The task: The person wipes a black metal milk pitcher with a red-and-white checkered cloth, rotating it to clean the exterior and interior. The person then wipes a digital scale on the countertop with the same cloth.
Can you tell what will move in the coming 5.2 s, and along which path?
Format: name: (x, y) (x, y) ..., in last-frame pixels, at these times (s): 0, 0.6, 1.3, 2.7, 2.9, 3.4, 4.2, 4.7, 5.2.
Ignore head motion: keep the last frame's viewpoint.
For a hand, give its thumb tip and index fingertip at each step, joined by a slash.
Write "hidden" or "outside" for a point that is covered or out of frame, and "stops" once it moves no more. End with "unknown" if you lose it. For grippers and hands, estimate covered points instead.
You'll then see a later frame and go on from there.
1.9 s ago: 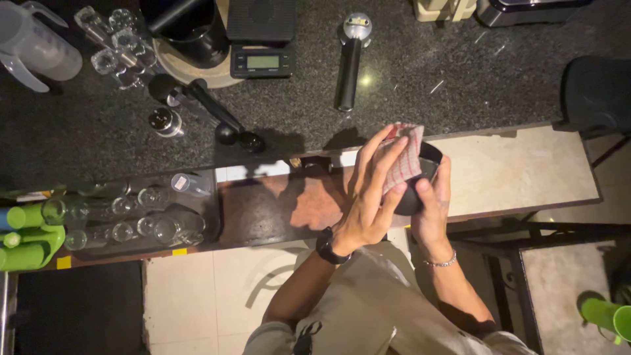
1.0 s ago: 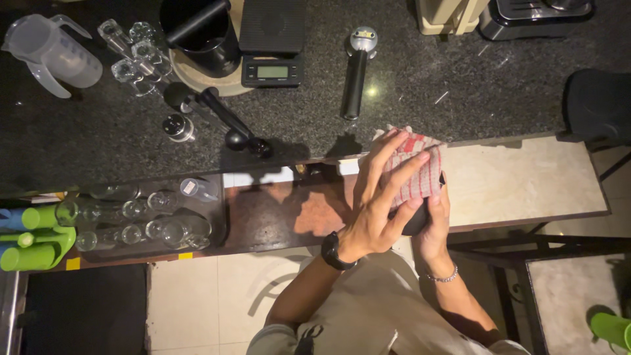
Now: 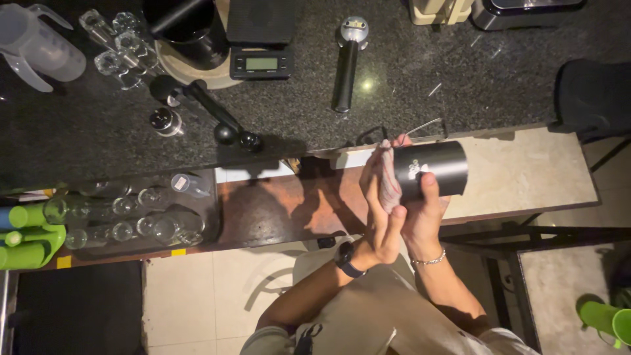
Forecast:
black metal milk pitcher: (429, 171) (422, 177) (424, 187) (422, 180) (419, 181) (420, 182) (403, 190) (400, 177) (416, 164)
red-and-white checkered cloth: (389, 177) (382, 155) (388, 158) (380, 161) (382, 158) (390, 159) (361, 166) (359, 157) (371, 161)
left hand: (398, 210)/(377, 158) (374, 174)/(378, 131) (394, 170)/(386, 144) (385, 176)/(376, 149) (386, 171)/(375, 143) (383, 173)/(382, 144) (369, 171)/(363, 151) (359, 181)/(346, 142) (379, 184)/(363, 138)
right hand: (427, 176)/(420, 148) (428, 188)/(432, 152) (443, 190)/(432, 162) (447, 182)/(434, 155) (437, 185)/(429, 156) (436, 187)/(431, 157) (420, 189)/(409, 165) (411, 190)/(414, 156) (432, 177)/(424, 160)

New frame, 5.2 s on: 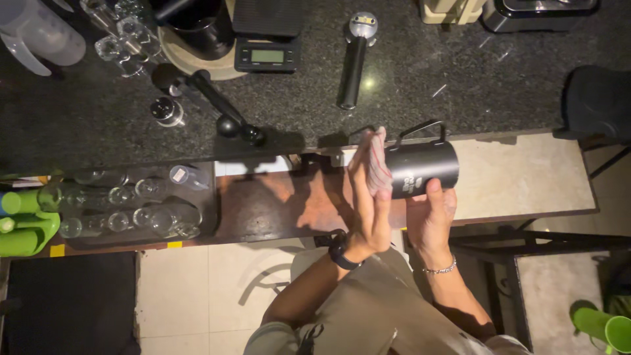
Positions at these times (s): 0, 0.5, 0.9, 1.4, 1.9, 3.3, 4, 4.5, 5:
black metal milk pitcher: (421, 168) (450, 171) (490, 168) (488, 182) (474, 177) (425, 189) (422, 170) (403, 156) (406, 162)
red-and-white checkered cloth: (377, 164) (412, 162) (455, 168) (467, 147) (441, 156) (405, 159) (388, 157) (364, 155) (368, 165)
left hand: (384, 187)/(369, 140) (419, 191)/(405, 142) (459, 189)/(446, 139) (463, 168)/(458, 133) (445, 172)/(443, 133) (399, 173)/(407, 142) (395, 185)/(382, 145) (376, 181)/(352, 141) (380, 191)/(356, 146)
right hand: (437, 181)/(428, 163) (462, 186)/(460, 163) (506, 181)/(508, 153) (496, 191)/(514, 154) (486, 187)/(485, 153) (446, 184)/(431, 166) (445, 169)/(418, 148) (412, 168)/(406, 157) (417, 170)/(410, 166)

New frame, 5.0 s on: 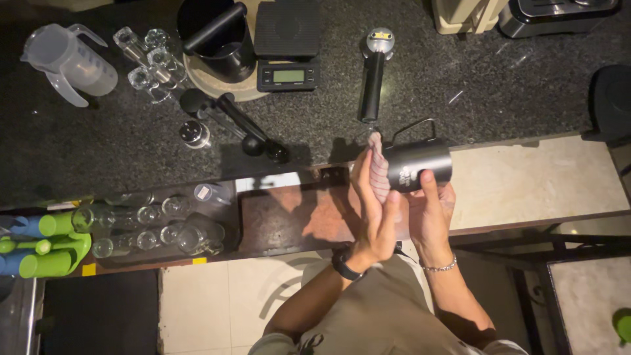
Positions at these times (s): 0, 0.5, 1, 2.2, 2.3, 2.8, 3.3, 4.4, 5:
black metal milk pitcher: (417, 165) (441, 166) (486, 150) (460, 152) (464, 150) (456, 148) (446, 167) (435, 180) (435, 186)
red-and-white checkered cloth: (379, 169) (407, 171) (456, 164) (430, 160) (431, 162) (418, 166) (412, 153) (395, 164) (396, 173)
left hand: (392, 194)/(366, 150) (415, 202)/(393, 157) (466, 186)/(444, 149) (436, 175)/(418, 137) (440, 180)/(418, 140) (430, 183)/(405, 140) (405, 170)/(407, 129) (398, 167)/(388, 135) (408, 171)/(399, 148)
right hand: (428, 172)/(421, 168) (455, 178)/(444, 166) (510, 154)/(485, 149) (476, 164)/(469, 146) (481, 160)/(475, 141) (467, 160)/(467, 141) (456, 169)/(453, 143) (439, 180)/(445, 154) (441, 184)/(446, 157)

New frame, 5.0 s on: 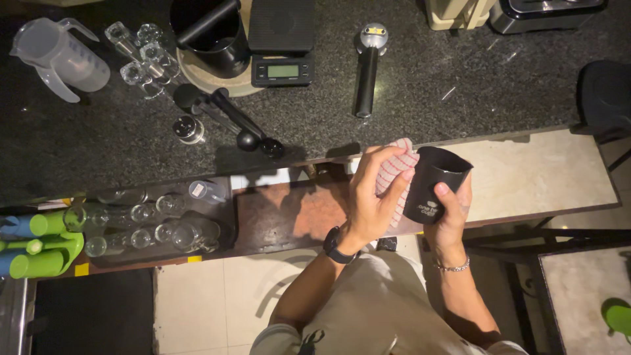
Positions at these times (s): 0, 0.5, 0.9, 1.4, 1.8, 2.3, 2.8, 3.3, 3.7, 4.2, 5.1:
black metal milk pitcher: (435, 185) (442, 184) (437, 183) (453, 180) (476, 179) (504, 173) (529, 163) (529, 154) (514, 153) (488, 156) (458, 188)
red-and-white checkered cloth: (396, 174) (402, 174) (401, 165) (429, 167) (458, 170) (487, 166) (515, 165) (525, 168) (505, 166) (476, 160) (461, 154)
left hand: (409, 171)/(399, 149) (414, 172)/(407, 151) (413, 190)/(394, 149) (435, 194)/(437, 161) (462, 196)/(471, 168) (492, 195)/(500, 163) (523, 192)/(530, 160) (530, 194)/(548, 165) (511, 191)/(522, 159) (484, 185)/(495, 154) (467, 170)/(483, 142)
right hand: (440, 184)/(445, 157) (452, 184)/(449, 157) (462, 187)/(447, 155) (470, 180)/(460, 147) (495, 182)/(492, 150) (544, 174)/(509, 139) (571, 166)/(534, 131) (573, 160)/(538, 129) (554, 158)/(521, 126) (520, 160)/(493, 129) (495, 182)/(479, 165)

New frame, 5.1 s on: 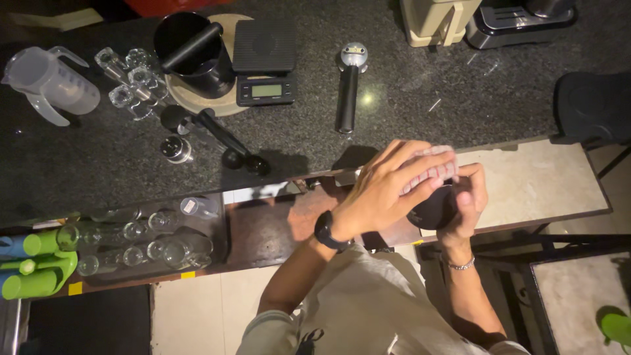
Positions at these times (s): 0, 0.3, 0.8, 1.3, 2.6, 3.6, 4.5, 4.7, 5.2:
black metal milk pitcher: (434, 200) (428, 201) (434, 198) (453, 177) (527, 176) (517, 180) (487, 185) (476, 189) (460, 194)
red-and-white checkered cloth: (430, 169) (424, 177) (427, 169) (431, 188) (512, 168) (474, 156) (460, 158) (454, 161) (425, 170)
left hand: (436, 184)/(449, 156) (433, 200)/(451, 173) (439, 194)/(443, 156) (431, 217)/(442, 184) (515, 198)/(516, 161) (484, 167)/(458, 137) (461, 164)/(458, 139) (453, 167)/(451, 142) (428, 177)/(427, 154)
right hand: (466, 194)/(453, 177) (469, 183)/(442, 172) (468, 176)/(437, 158) (480, 180)/(436, 162) (547, 182)/(537, 156) (563, 180)/(521, 155) (535, 180)/(499, 158) (522, 174)/(484, 160) (504, 183)/(472, 168)

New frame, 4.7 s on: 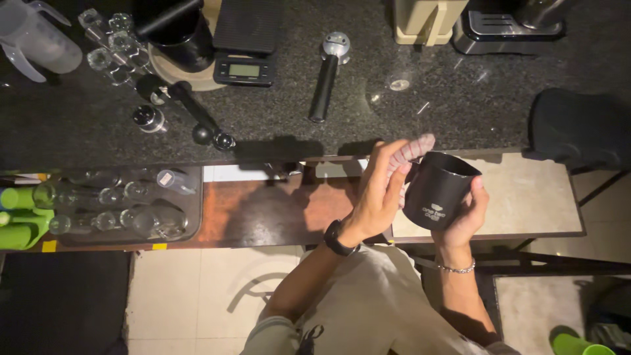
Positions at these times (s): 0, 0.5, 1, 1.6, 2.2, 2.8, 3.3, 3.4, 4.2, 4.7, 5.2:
black metal milk pitcher: (439, 190) (422, 194) (399, 195) (384, 195) (389, 197) (389, 199) (383, 195) (388, 187) (384, 167) (407, 184) (445, 187)
red-and-white checkered cloth: (408, 157) (381, 164) (356, 165) (347, 162) (348, 165) (348, 166) (340, 166) (343, 165) (337, 149) (360, 165) (395, 181)
left hand: (406, 163)/(408, 137) (383, 171)/(386, 148) (359, 163)/(364, 147) (347, 164)/(348, 150) (352, 170)/(352, 158) (355, 166)/(354, 150) (342, 162)/(345, 147) (342, 173)/(339, 146) (340, 173)/(330, 134) (361, 191)/(359, 150) (403, 207)/(392, 153)
right hand: (484, 180)/(451, 162) (464, 187)/(437, 169) (441, 189)/(413, 172) (401, 193)/(390, 175) (404, 189)/(393, 176) (401, 194)/(398, 177) (400, 188)/(386, 172) (405, 187)/(390, 167) (384, 172)/(394, 153) (413, 195)/(422, 172) (455, 205)/(458, 177)

